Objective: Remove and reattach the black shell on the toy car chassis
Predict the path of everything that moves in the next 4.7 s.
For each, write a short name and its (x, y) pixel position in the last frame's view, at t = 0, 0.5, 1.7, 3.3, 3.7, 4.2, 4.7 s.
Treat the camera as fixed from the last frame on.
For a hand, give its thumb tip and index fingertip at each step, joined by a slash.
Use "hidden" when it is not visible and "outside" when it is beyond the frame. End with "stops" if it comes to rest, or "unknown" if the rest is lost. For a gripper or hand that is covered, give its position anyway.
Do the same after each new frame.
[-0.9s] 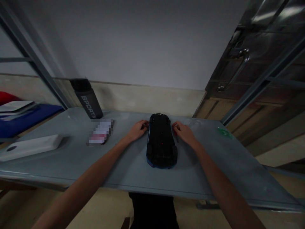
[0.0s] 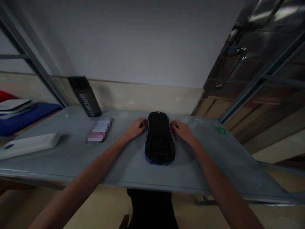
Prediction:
black toy car chassis: (160, 137) (160, 137) (160, 137) (160, 138) (160, 143) (179, 132) (188, 140)
blue toy car body shell: (158, 163) (158, 163) (158, 163) hidden hidden (158, 142) (158, 142)
left hand: (144, 126)/(148, 123) (144, 126)/(148, 124) (143, 126)/(148, 124) (150, 124)/(151, 115) (152, 128)/(152, 114) (152, 126)/(151, 115) (153, 125)/(150, 115)
right hand: (173, 125)/(170, 126) (173, 125)/(170, 126) (172, 125)/(170, 126) (163, 106)/(159, 110) (146, 123)/(147, 111) (176, 119)/(176, 109) (191, 130)/(186, 129)

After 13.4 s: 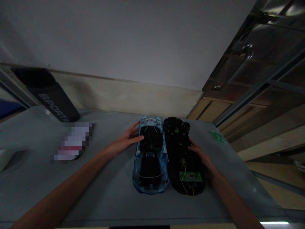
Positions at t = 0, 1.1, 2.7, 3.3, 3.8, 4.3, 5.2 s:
black toy car chassis: (183, 155) (182, 156) hidden (153, 155) (153, 154) (153, 154) (155, 155)
blue toy car body shell: (151, 155) (150, 155) (152, 155) (140, 163) (139, 177) (139, 180) (140, 181)

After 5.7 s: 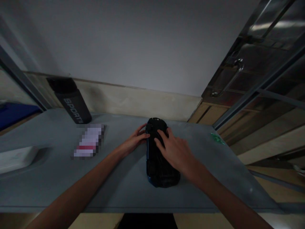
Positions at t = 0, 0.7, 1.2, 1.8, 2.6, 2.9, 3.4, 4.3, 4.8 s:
tiny screw: hidden (177, 145) (177, 145) hidden hidden (171, 143) hidden hidden hidden
right hand: (156, 140)/(158, 132) (177, 137)/(177, 139) (178, 145)/(177, 147) (177, 146)/(176, 147) (170, 143)/(171, 146) (170, 142)/(171, 145) (173, 138)/(175, 139) (183, 145)/(182, 147) (183, 144)/(183, 147)

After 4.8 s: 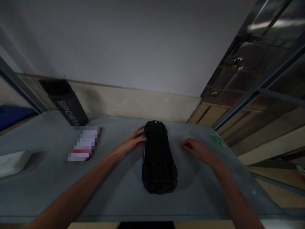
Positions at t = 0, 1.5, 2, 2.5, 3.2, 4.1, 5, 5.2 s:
left hand: (147, 139)/(147, 126) (146, 139)/(148, 126) (146, 139)/(148, 126) (148, 143)/(147, 126) (143, 145)/(145, 124) (141, 144)/(144, 124) (147, 142)/(144, 123) (148, 141)/(146, 123)
right hand: (182, 146)/(182, 149) (143, 145)/(146, 147) (143, 144)/(146, 145) (169, 126)/(169, 131) (163, 139)/(161, 139) (162, 142)/(159, 143) (175, 132)/(174, 122) (176, 127)/(176, 121)

